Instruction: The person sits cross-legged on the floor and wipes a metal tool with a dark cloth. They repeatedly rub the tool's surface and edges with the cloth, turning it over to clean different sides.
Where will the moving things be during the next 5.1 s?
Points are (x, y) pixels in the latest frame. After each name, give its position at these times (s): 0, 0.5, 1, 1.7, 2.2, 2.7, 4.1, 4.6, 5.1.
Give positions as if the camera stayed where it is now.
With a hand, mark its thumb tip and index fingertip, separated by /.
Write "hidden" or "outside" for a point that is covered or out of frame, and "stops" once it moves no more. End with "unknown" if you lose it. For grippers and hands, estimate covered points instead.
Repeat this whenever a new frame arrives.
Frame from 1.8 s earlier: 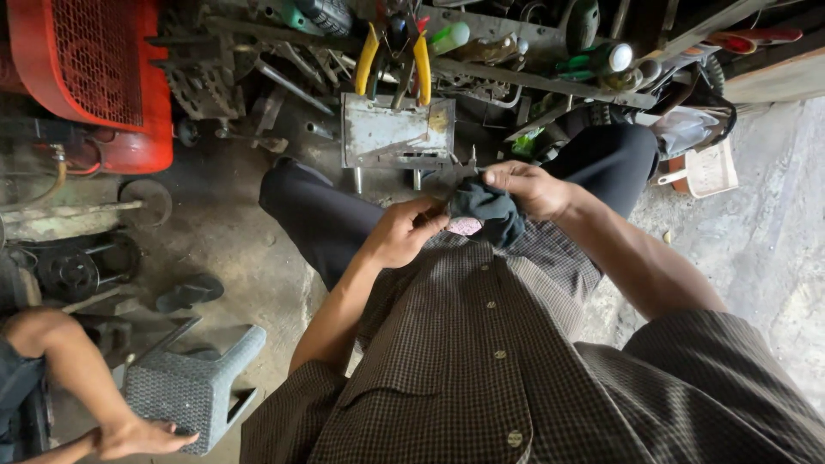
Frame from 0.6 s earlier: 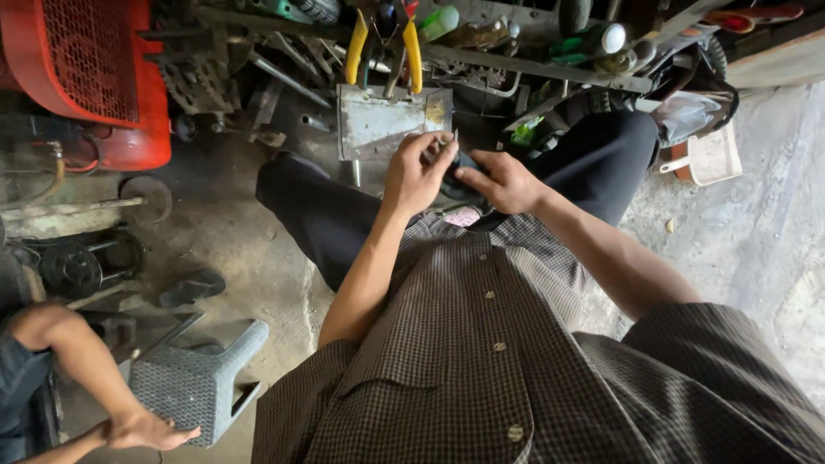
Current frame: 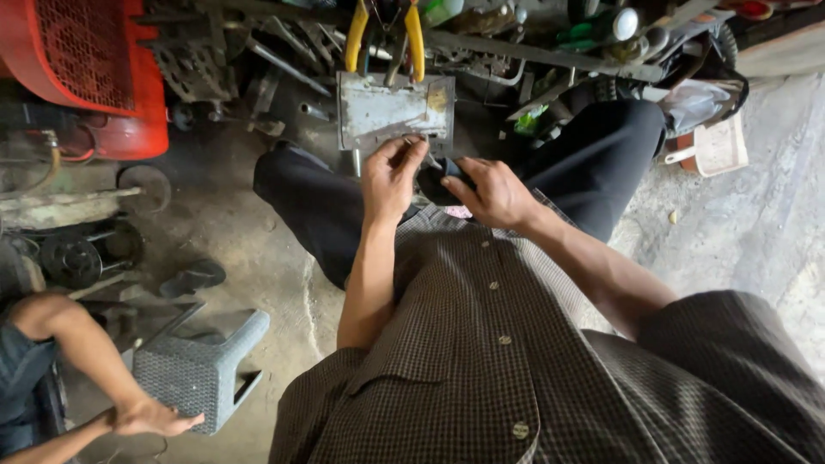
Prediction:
bare metal pliers: (427, 155) (411, 158) (414, 155) (415, 158) (431, 175) (443, 176) (464, 164) (431, 147) (387, 144)
dark cloth: (442, 180) (470, 216) (431, 186) (453, 166) (452, 164) (444, 177) (514, 217) (502, 221) (505, 184)
left hand: (423, 149)/(423, 146) (402, 152)/(401, 143) (402, 149)/(414, 152) (412, 173)/(415, 167) (433, 192)/(437, 181) (441, 184)/(433, 187) (448, 165)/(453, 165) (419, 158)/(426, 156) (375, 156)/(389, 155)
right hand: (448, 183)/(454, 176) (470, 184)/(458, 206) (430, 191)/(444, 186) (484, 144)/(468, 132) (452, 187)/(449, 146) (446, 184)/(460, 168) (491, 177)/(479, 210) (496, 186)/(474, 200) (520, 148)/(480, 160)

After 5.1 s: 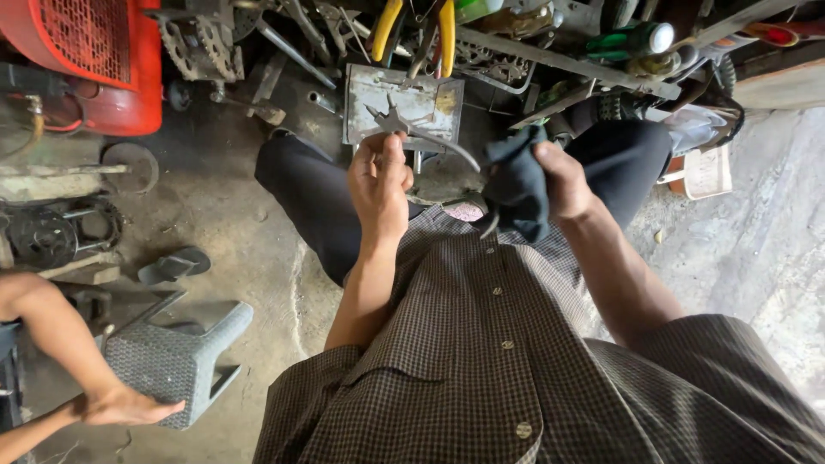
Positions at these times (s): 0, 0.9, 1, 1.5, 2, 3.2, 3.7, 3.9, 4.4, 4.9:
bare metal pliers: (405, 131) (417, 144) (416, 139) (444, 159) (441, 172) (438, 153) (419, 143) (401, 129) (416, 136) (403, 157)
dark cloth: (517, 183) (477, 185) (493, 176) (517, 122) (457, 154) (477, 154) (446, 126) (441, 147) (480, 116) (430, 135)
left hand: (393, 142)/(404, 143) (433, 153)/(425, 152) (434, 150)/(423, 153) (449, 176)/(446, 166) (445, 191)/(438, 174) (403, 162)/(427, 158) (384, 139)/(402, 138) (363, 136)/(381, 130) (406, 137)/(399, 129) (421, 143)/(406, 141)
right hand: (536, 148)/(493, 158) (484, 176)/(478, 161) (506, 164)/(499, 155) (569, 105)/(523, 60) (464, 146)/(464, 126) (485, 125)/(467, 130) (446, 160)/(442, 120) (447, 176)/(434, 139) (486, 125)/(492, 87) (451, 157)/(436, 115)

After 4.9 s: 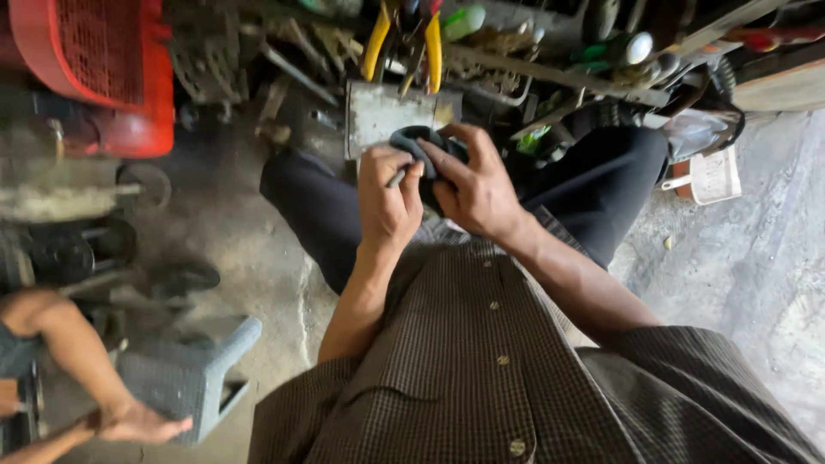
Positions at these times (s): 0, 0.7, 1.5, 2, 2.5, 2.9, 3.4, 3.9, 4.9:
bare metal pliers: (402, 174) (433, 185) (435, 182) (437, 186) (385, 155) (380, 138) (388, 140) (393, 142) (433, 156)
dark cloth: (428, 152) (455, 155) (445, 163) (456, 159) (465, 103) (448, 118) (429, 114) (450, 125) (472, 183)
left hand: (420, 160)/(405, 158) (442, 186)/(427, 182) (445, 210)/(427, 206) (443, 205)/(425, 200) (332, 148)/(342, 157) (318, 143)/(342, 151) (334, 149)/(345, 160) (332, 144)/(343, 158) (401, 161)/(386, 161)
right hand: (450, 172)/(433, 133) (464, 173)/(451, 141) (464, 171)/(437, 154) (459, 176)/(436, 155) (468, 137)/(461, 95) (439, 143)/(431, 105) (440, 136)/(422, 106) (463, 125)/(462, 97) (473, 145)/(452, 142)

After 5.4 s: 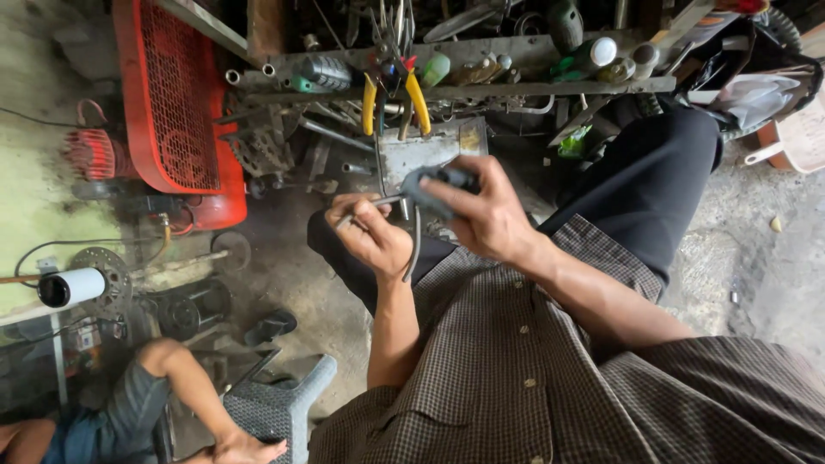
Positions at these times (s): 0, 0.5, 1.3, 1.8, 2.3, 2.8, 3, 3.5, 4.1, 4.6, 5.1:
bare metal pliers: (406, 206) (403, 202) (440, 208) (438, 217) (395, 172) (392, 176) (390, 183) (390, 187) stops
dark cloth: (436, 188) (463, 157) (465, 236) (479, 240) (436, 189) (432, 197) (453, 181) (451, 182) (432, 213) (449, 212) (461, 235)
left hand: (364, 200)/(368, 202) (352, 196)/(354, 194) (419, 187)/(411, 202) (406, 169)/(431, 215) (345, 161)/(394, 188) (324, 159)/(380, 142) (322, 159)/(371, 157) (305, 174)/(356, 198) (311, 178)/(361, 207) (329, 160)/(371, 196) (309, 157)/(353, 193)
right hand: (455, 208)/(430, 179) (469, 187)/(453, 148) (445, 219)/(428, 201) (449, 221)/(437, 219) (443, 205)/(425, 160) (436, 217)/(422, 182) (447, 204)/(437, 168) (449, 183)/(436, 144) (446, 233)/(416, 180) (444, 166)/(427, 179) (436, 182)/(424, 189)

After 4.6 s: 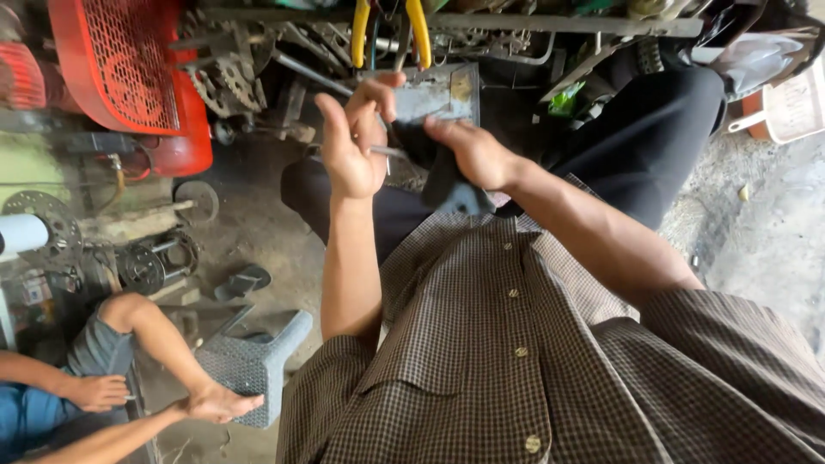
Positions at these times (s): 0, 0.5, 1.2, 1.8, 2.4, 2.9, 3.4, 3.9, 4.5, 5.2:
bare metal pliers: (387, 147) (381, 142) (384, 143) (385, 139) (377, 155) (363, 146) (378, 151) (393, 139) (413, 156) (410, 159)
dark cloth: (441, 170) (454, 195) (442, 158) (428, 159) (434, 198) (465, 185) (462, 176) (464, 168) (471, 192) (472, 183)
left hand: (308, 101)/(358, 148) (285, 97)/(337, 144) (283, 108)/(340, 149) (275, 123)/(331, 152) (254, 160)/(324, 189) (239, 177)/(314, 193) (261, 167)/(334, 190) (272, 152)/(342, 174) (328, 156)/(379, 181) (325, 136)/(363, 124)
right hand: (438, 118)/(418, 132) (429, 135)/(414, 144) (448, 149)/(430, 129) (434, 172)/(420, 128) (445, 185)/(414, 164) (487, 135)/(447, 147) (481, 132)/(446, 124) (472, 133)/(450, 131) (444, 150)/(436, 172) (452, 169)/(448, 180)

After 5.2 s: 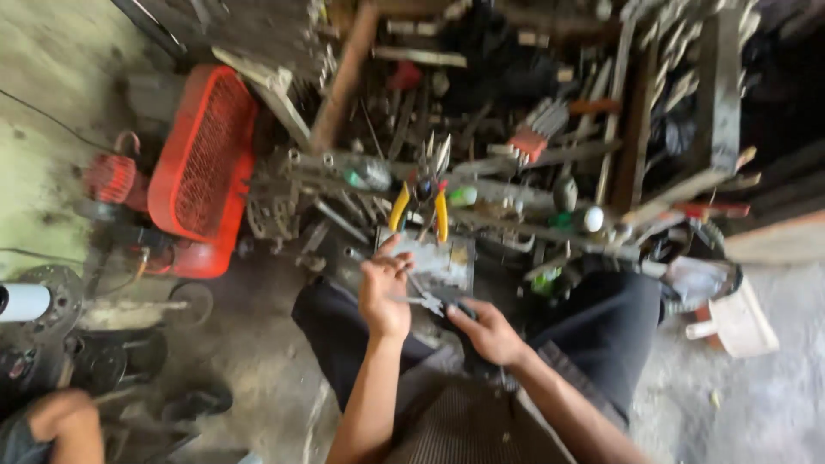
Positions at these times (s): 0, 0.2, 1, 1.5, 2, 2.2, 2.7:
bare metal pliers: (423, 298) (422, 296) (429, 304) (440, 309) (448, 313) (420, 273) (408, 258)
dark cloth: (467, 329) (467, 304) (448, 335) (486, 299) (519, 294) (507, 313) (486, 306)
left hand: (363, 268)/(392, 265) (366, 262)/(395, 246) (403, 297)/(420, 288) (480, 344)/(474, 318) (460, 324)/(450, 327) (435, 288)/(422, 275) (414, 272)/(414, 256)
right hand: (452, 313)/(447, 322) (466, 289)/(453, 284) (466, 271)/(433, 288) (502, 267)/(497, 295) (544, 259)/(521, 275) (522, 273)/(508, 283) (482, 290)/(480, 280)

